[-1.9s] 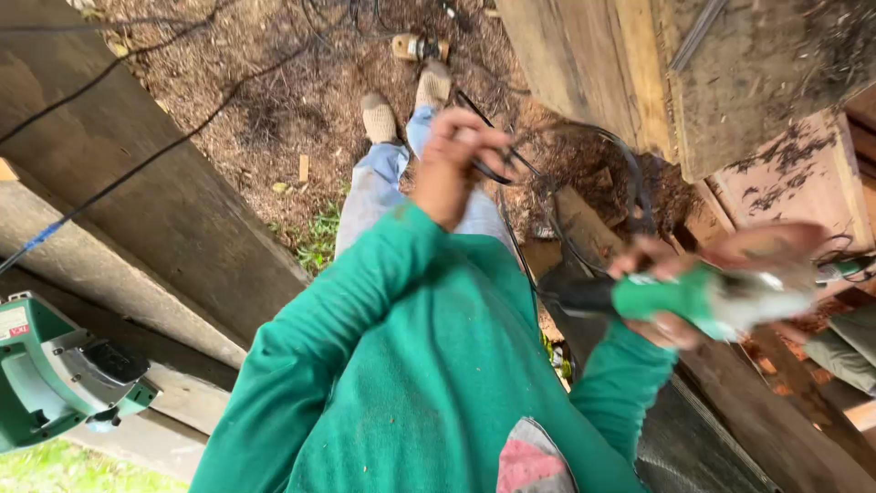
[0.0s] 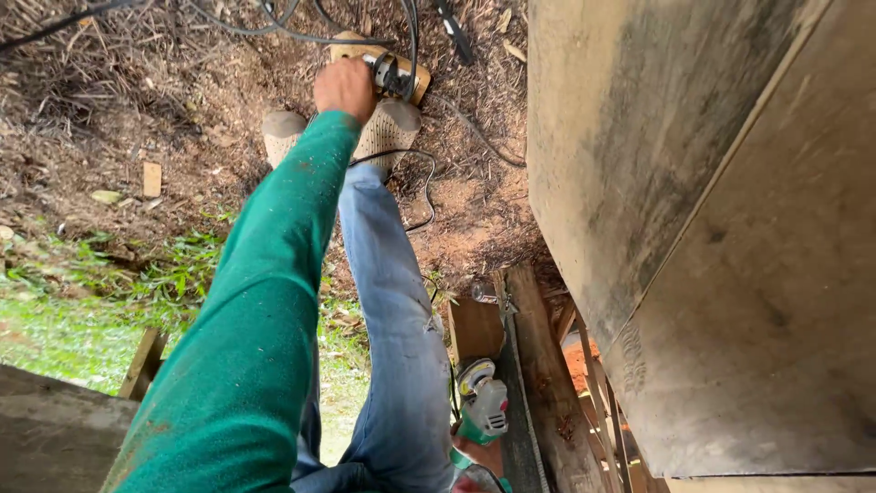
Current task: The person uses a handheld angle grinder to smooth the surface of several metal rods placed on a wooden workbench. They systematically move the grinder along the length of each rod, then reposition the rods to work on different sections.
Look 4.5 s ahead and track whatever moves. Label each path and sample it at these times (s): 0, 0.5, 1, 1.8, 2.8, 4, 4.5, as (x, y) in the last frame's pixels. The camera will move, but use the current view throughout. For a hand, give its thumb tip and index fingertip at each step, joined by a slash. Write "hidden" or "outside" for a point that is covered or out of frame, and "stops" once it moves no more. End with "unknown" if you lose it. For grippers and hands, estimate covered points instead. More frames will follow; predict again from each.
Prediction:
green and silver angle grinder: hidden (485, 413) (482, 408) (472, 393) (770, 453) (586, 461) (577, 454)
long thin dark rod: (713, 145) (713, 145) (713, 145) (713, 145) (713, 145) (589, 258) (565, 266)
wooden extension socket block: (382, 70) (358, 83) outside (347, 128) stops
left hand: (359, 76)/(354, 75) (341, 85)/(337, 82) outside (505, 449)/(498, 394) outside (567, 483)/(590, 449) (557, 477)/(583, 443)

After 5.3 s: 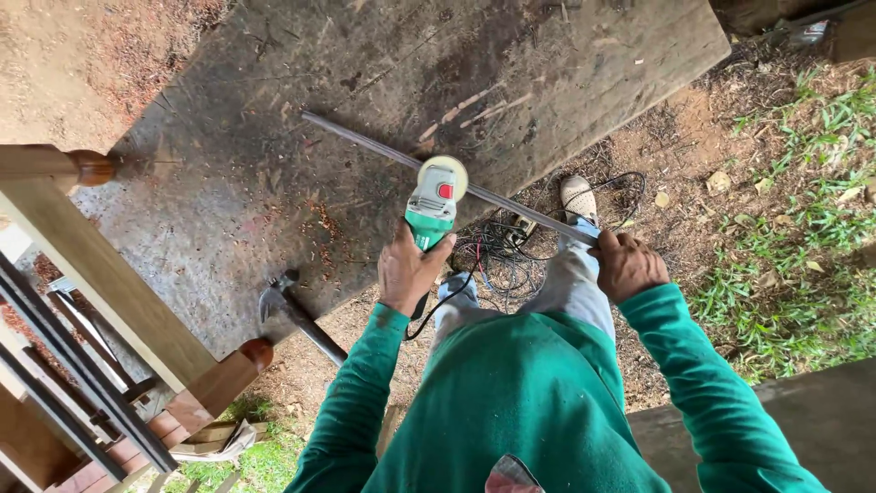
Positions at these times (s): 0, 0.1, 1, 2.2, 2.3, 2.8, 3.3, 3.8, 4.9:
green and silver angle grinder: (431, 216) (424, 212) (332, 178) (473, 249) (491, 256) (499, 255) (452, 229) (413, 206) (311, 163)
long thin dark rod: (454, 181) (456, 180) (476, 192) (440, 174) (440, 175) (441, 183) (439, 179) (445, 181) (462, 199)
left hand: (452, 237)/(415, 225) (445, 234)/(408, 220) (358, 191)/(332, 184) (489, 275)/(458, 248) (506, 285)/(473, 262) (514, 282)/(479, 252) (472, 256)/(439, 241) (437, 229)/(407, 211) (337, 176)/(310, 173)
right hand: (592, 250)/(604, 247) (592, 251)/(605, 248) (601, 258)/(613, 257) (585, 253)/(581, 252) (583, 252)/(579, 251) (579, 252)/(578, 251) (580, 252)/(581, 253) (580, 254)/(580, 250) (582, 253)/(581, 257)

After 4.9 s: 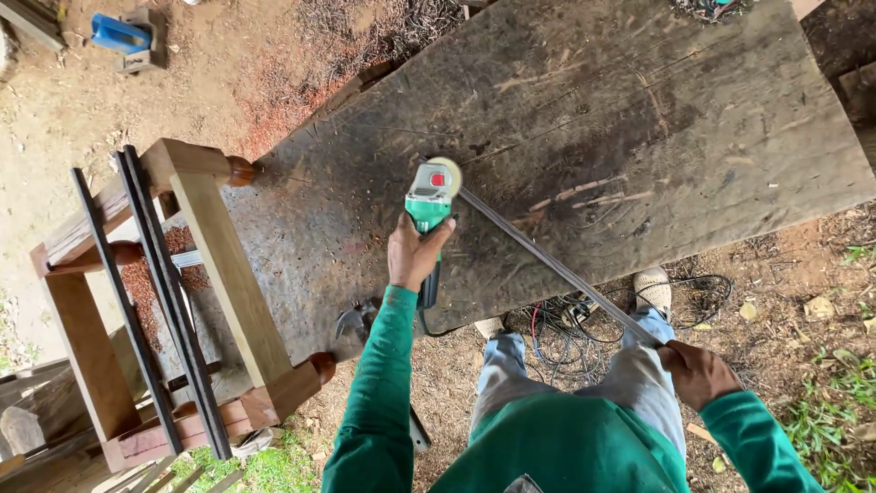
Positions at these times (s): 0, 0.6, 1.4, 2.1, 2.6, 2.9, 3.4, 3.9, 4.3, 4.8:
green and silver angle grinder: (430, 205) (379, 173) (578, 336) (562, 317) (531, 293) (508, 274) (471, 250) (427, 219) (402, 203) (464, 261)
long thin dark rod: (547, 260) (533, 251) (524, 231) (533, 245) (525, 241) (539, 253) (541, 262) (546, 268) (542, 266) (535, 249)
left hand: (451, 222)/(425, 213) (405, 184)/(385, 182) (583, 372)/(551, 330) (572, 351)/(543, 308) (545, 325)/(512, 302) (523, 304)/(488, 284) (490, 276)/(455, 262) (448, 239)/(422, 228) (425, 216)/(402, 218) (483, 288)/(455, 264)
right hand: (665, 349)/(661, 351) (656, 347)/(657, 350) (660, 345)/(660, 348) (661, 355)/(665, 363) (660, 355)/(663, 364) (659, 356)/(660, 361) (666, 363)/(671, 369) (669, 364)/(669, 370) (673, 367)/(673, 377) (676, 364)/(679, 364)

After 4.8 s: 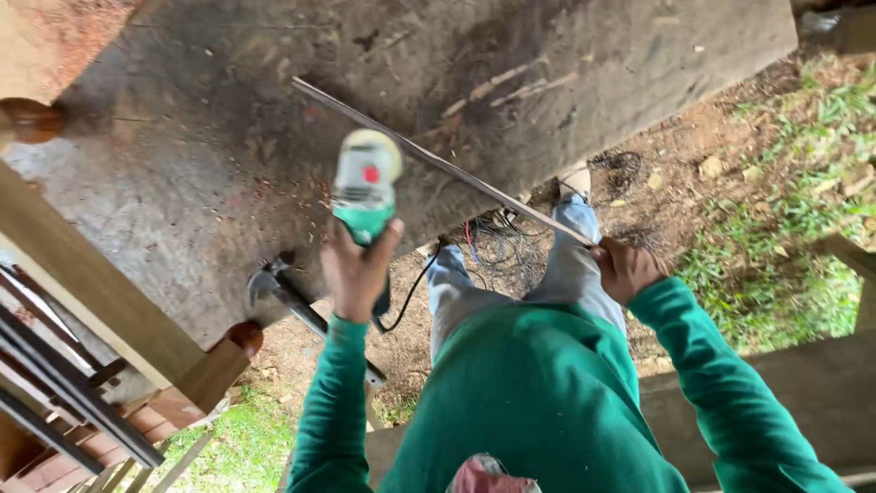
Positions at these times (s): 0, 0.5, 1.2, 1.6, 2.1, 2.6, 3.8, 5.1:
green and silver angle grinder: (365, 199) (513, 261) (454, 227) (418, 214) (357, 188) (294, 168) (500, 277) (427, 225)
long thin dark rod: (446, 166) (444, 166) (440, 166) (455, 180) (463, 185) (469, 188) (441, 178) (459, 192)
left hand: (394, 224)/(358, 204) (520, 292)/(484, 260) (473, 259)/(436, 239) (443, 242)/(404, 229) (387, 211)/(353, 202) (327, 184)/(298, 176) (510, 309)/(474, 279) (449, 254)/(410, 242)
right hand: (597, 250)/(599, 249) (594, 252)/(593, 258) (595, 254)/(595, 260) (596, 257)/(597, 261) (601, 258)/(599, 261) (607, 256)/(604, 258) (585, 257)/(594, 249) (587, 259)/(587, 264)

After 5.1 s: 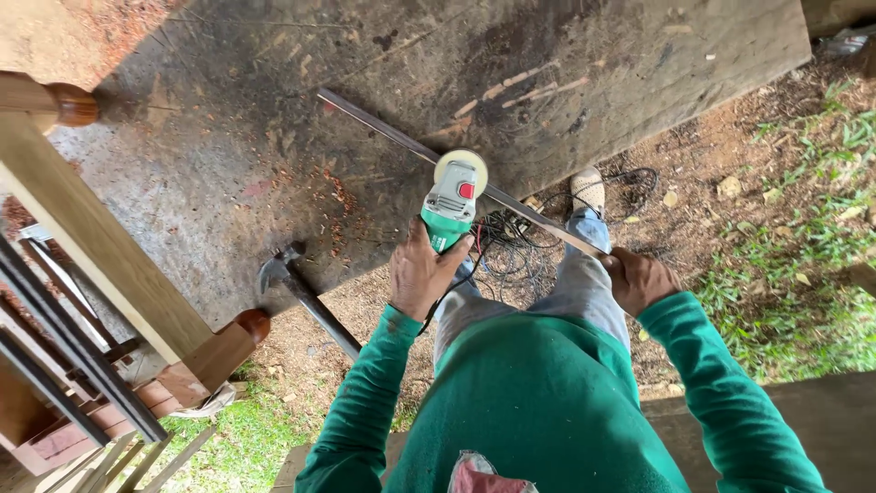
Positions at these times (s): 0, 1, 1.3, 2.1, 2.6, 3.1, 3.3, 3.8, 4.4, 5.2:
green and silver angle grinder: (450, 211) (348, 152) (316, 141) (301, 158) (340, 174) (421, 203) (452, 216) (507, 263) (517, 256) (488, 238)
long thin dark rod: (482, 186) (477, 183) (481, 185) (478, 184) (478, 181) (471, 173) (483, 176) (454, 174) (450, 170) (446, 165)
left hand: (470, 240)/(432, 227) (378, 171)/(347, 164) (348, 157)/(319, 158) (330, 170)/(311, 172) (369, 195)/(344, 185) (442, 232)/(400, 208) (471, 249)/(433, 229) (520, 299)/(484, 265) (526, 290)/(491, 260) (502, 274)/(468, 246)

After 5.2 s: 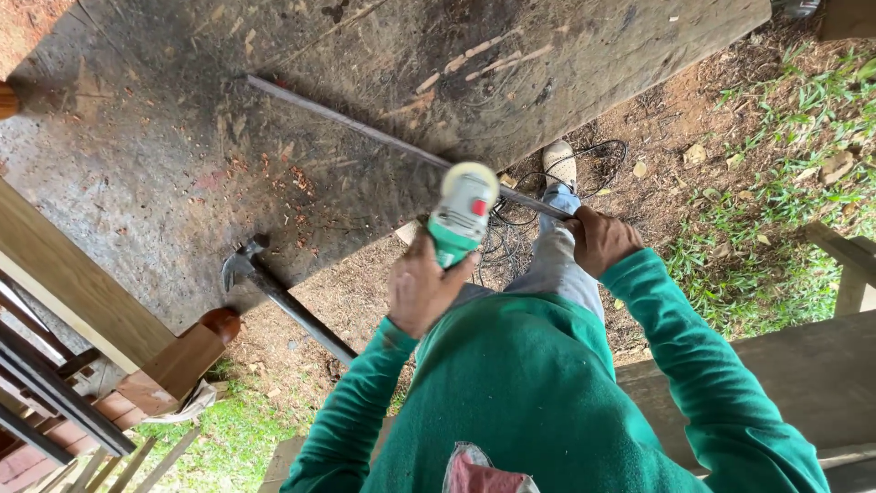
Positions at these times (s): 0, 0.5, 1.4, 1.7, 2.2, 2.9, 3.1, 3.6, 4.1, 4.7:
green and silver angle grinder: (458, 222) (455, 227) (347, 180) (306, 174) (254, 160) (229, 165) (237, 165) (281, 173) (336, 188) (402, 208)
long thin dark rod: (412, 149) (421, 163) (429, 167) (436, 171) (443, 175) (440, 172) (439, 169) stops
left hand: (476, 257)/(440, 232) (473, 261)/(435, 238) (374, 207)/(341, 200) (339, 193)/(305, 179) (288, 173)/(263, 170) (261, 175)/(247, 178) (269, 175)/(253, 178) (312, 191)/(287, 184) (363, 213)/(333, 199) (425, 237)/(386, 225)

